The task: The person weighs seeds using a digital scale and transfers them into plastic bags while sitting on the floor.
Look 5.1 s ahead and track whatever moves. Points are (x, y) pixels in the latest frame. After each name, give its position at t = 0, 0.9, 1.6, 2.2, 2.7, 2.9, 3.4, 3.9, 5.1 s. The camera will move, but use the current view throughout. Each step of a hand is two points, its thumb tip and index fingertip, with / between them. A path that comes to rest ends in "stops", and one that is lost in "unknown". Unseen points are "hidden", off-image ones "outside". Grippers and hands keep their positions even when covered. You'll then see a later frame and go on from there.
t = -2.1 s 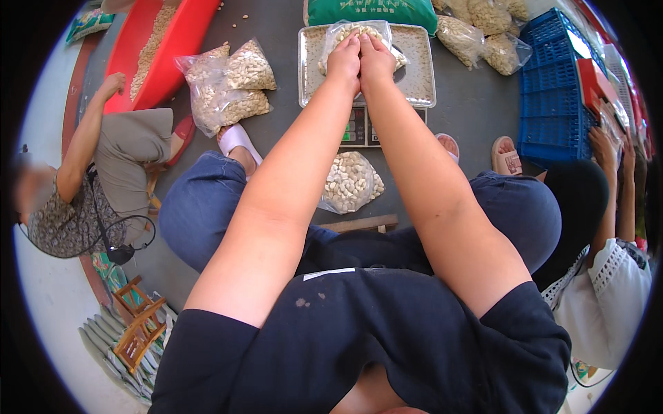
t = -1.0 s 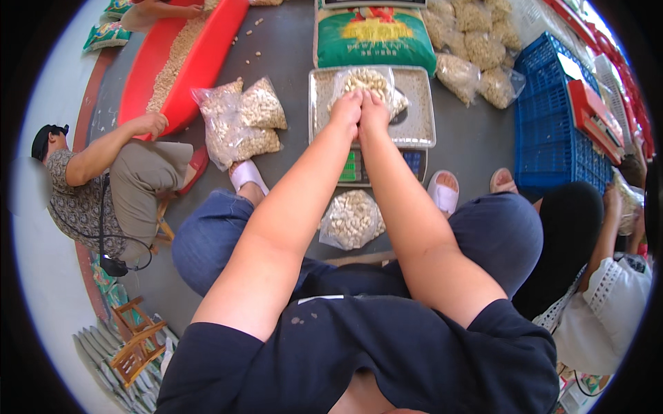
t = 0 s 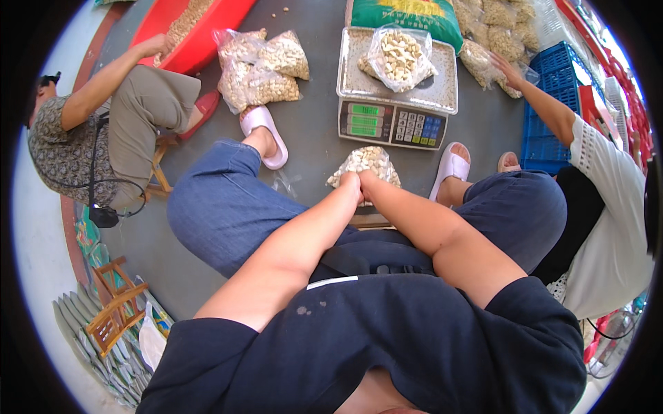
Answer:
clear plastic bag of white seeds: (398, 58) (398, 58) (398, 58) (387, 56) (381, 58) (384, 58) (384, 58) (384, 58) (499, 55)
left hand: (354, 173)/(360, 175) (351, 158)/(344, 152) (306, 82)/(297, 76) (334, 56)/(312, 59) (335, 55)/(313, 59) (340, 53)/(319, 56) (339, 56)/(318, 58) (353, 58)/(332, 58) (428, 1)/(423, 0)
right hand: (352, 170)/(345, 172) (380, 166)/(382, 156) (390, 58)/(398, 52) (381, 75)/(388, 74) (399, 45)/(409, 42) (404, 33)/(420, 30) (380, 113)/(388, 108) (371, 151)/(376, 146) (528, 43)/(523, 49)

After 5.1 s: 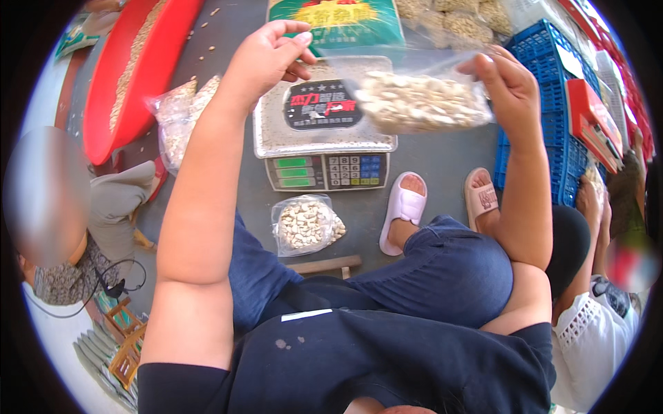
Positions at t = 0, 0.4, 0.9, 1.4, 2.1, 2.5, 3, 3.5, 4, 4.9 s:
clear plastic bag of white seeds: (420, 98) (453, 106) (448, 121) (430, 121) hidden hidden hidden hidden hidden hidden
clear plastic bag of white seeds: (209, 93) (209, 93) (211, 110) (186, 97) (303, 99) (305, 103) (297, 104) (257, 142) (287, 112) (310, 100)
left hand: (305, 39)/(308, 32) (182, 92)/(175, 92) (190, 113)/(193, 120) (156, 70)/(161, 72) (278, 138)/(278, 131) (290, 112)/(291, 100) (249, 105)/(257, 89) (218, 160)/(214, 123) (211, 195)/(203, 185) (198, 200)/(191, 191)
right hand: (477, 63)/(469, 70) (490, 127)/(490, 132) (471, 119)/(468, 106) (429, 98)/(424, 88) (401, 100)/(390, 82) (338, 95)/(325, 93) (370, 106)/(361, 106) (376, 93)/(344, 92) (332, 92)/(326, 92) (311, 218)/(317, 213)

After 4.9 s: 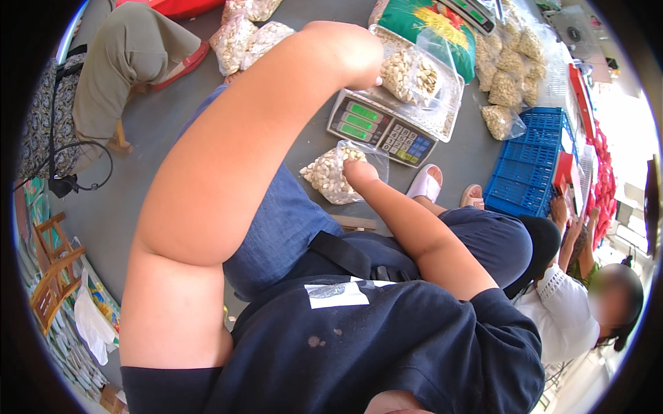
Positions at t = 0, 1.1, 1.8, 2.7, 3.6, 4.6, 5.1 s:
clear plastic bag of white seeds: (412, 75) (412, 75) (412, 75) (412, 75) (412, 75) (464, 82) (477, 152)
left hand: (374, 79)/(353, 68) (390, 64)/(367, 56) (397, 72)/(373, 63) (408, 62)/(386, 54) (397, 62)/(373, 55) (470, 69)/(464, 74) (476, 146)/(468, 147)
right hand: (345, 172)/(350, 171) (441, 99)/(444, 97) (452, 74)/(463, 72) (342, 176)/(340, 173) (475, 52)/(484, 50) (500, 92)/(498, 92) (502, 158)/(504, 160)

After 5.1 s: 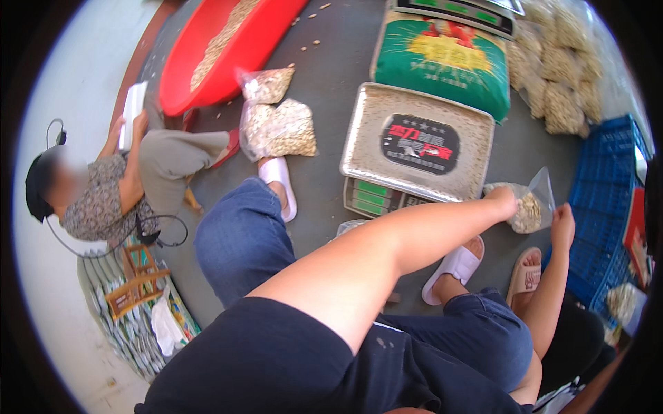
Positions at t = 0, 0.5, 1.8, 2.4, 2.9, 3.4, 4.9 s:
clear plastic bag of white seeds: (525, 207) (511, 205) stops
clear plastic bag of white seeds: (291, 128) (288, 133) (421, 149) (370, 194) (374, 189) (333, 204) (410, 162)
left hand: (517, 204)/(508, 205) (284, 117)/(286, 100) (397, 117)/(398, 137) (344, 162)/(336, 157) (319, 195)/(306, 179) (287, 210)/(274, 202) (402, 153)/(400, 161)
right hand: (558, 210)/(560, 213) (441, 149)/(439, 135) (449, 164)/(451, 162) (383, 139)/(391, 137) (455, 153)/(470, 139) (367, 251)/(369, 235) (432, 143)/(433, 144)

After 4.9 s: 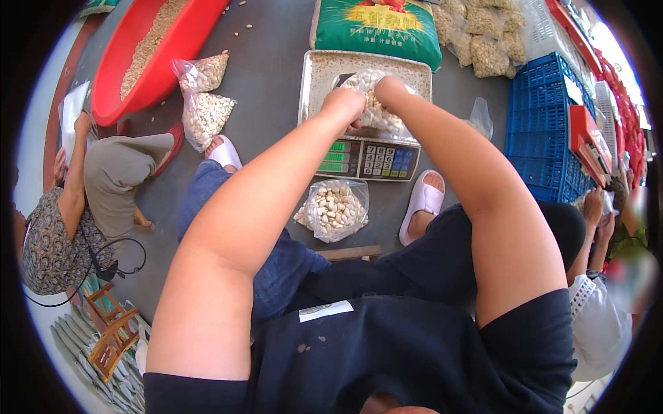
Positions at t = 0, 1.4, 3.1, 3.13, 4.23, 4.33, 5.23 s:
clear plastic bag of white seeds: (378, 103) (366, 104) (370, 115) (370, 115) (370, 115) (370, 115) (381, 106)
left hand: (362, 102)/(362, 110) (266, 145)/(249, 145) (290, 145)/(269, 147) (293, 144)/(271, 146) (322, 147)/(303, 143) (323, 145)/(304, 141) (379, 117)/(335, 89)
right hand: (382, 96)/(381, 97) (402, 81)/(401, 76) (354, 197)/(346, 191) (352, 208)/(343, 201) (381, 106)/(385, 101) (382, 102)/(389, 99) (416, 117)/(398, 99)

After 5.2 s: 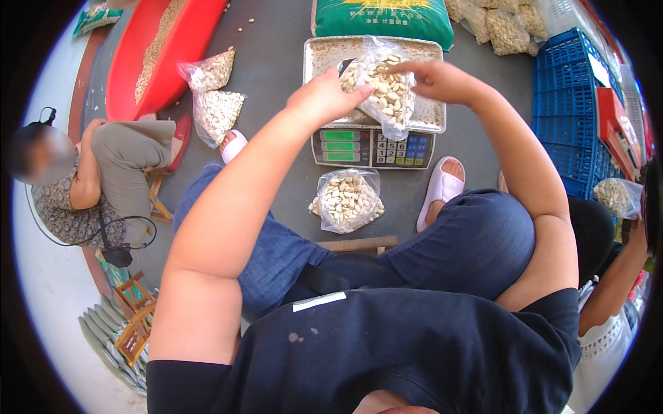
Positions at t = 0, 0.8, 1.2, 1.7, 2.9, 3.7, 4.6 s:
clear plastic bag of white seeds: (381, 85) (510, 128) (490, 131) stops
clear plastic bag of white seeds: (217, 114) (217, 114) (217, 114) (226, 112) (398, 81) (383, 63) (376, 64)
left hand: (371, 92)/(329, 72) (488, 102)/(496, 103) (230, 61)/(203, 62) (205, 114)/(206, 112) (380, 54)/(360, 52) (340, 33)/(341, 42) (367, 60)/(364, 62)
right hand: (416, 92)/(394, 75) (542, 134)/(547, 149) (507, 117)/(505, 113) (469, 98)/(469, 98) (448, 87)/(441, 64) (430, 31)/(429, 27) (389, 84)/(389, 71)

